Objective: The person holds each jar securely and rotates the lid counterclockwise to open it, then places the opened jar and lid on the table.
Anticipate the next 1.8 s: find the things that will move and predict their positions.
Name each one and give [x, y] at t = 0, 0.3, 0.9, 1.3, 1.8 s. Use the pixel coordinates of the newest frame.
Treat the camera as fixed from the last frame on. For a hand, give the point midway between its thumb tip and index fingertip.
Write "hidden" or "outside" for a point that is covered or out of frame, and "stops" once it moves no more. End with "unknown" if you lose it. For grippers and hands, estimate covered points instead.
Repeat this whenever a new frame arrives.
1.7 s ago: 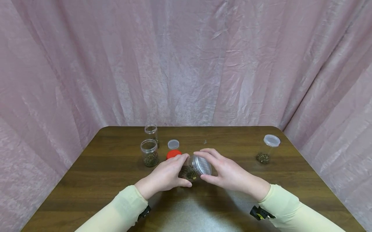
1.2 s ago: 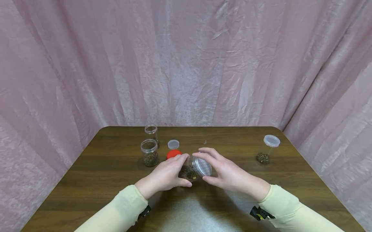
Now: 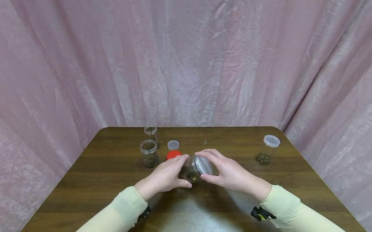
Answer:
wide clear jar of tea leaves: [191, 170] [190, 170] [192, 164] [197, 160] hidden
wide lid with silver patterned liner: [203, 166] [204, 164] [211, 160] [219, 155] hidden
left hand: [189, 171] [188, 171] [188, 168] [193, 164] unknown
right hand: [197, 164] [198, 163] [203, 158] [211, 153] unknown

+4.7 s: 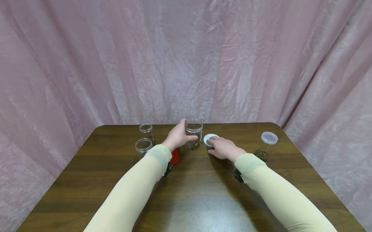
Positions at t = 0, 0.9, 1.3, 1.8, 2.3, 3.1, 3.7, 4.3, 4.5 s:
left hand: [190, 129] [189, 126] [189, 132] [188, 144] [197, 151] [202, 156] [201, 157] [200, 158] [198, 158]
right hand: [206, 146] [207, 146] [213, 150] [228, 149] [246, 143] [259, 145] [260, 148] [261, 146] [257, 147]

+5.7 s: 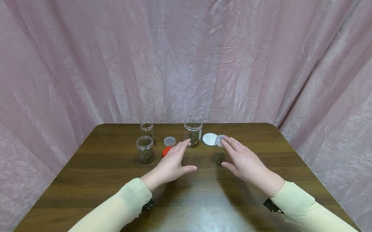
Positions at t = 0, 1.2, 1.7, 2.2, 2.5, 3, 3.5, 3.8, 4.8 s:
slim clear jar of tea leaves: [220, 153] [198, 162] [191, 164] stops
small translucent lid: [221, 140] [198, 149] [191, 152] [190, 152] [190, 153] [192, 152] [196, 153] [198, 154] [201, 156]
left hand: [192, 153] [191, 155] [193, 157] [192, 160] [192, 161] [190, 164] [188, 165] stops
right hand: [220, 152] [198, 161] [192, 165] [190, 165] [191, 165] [193, 165] [196, 164] [198, 162] [197, 155]

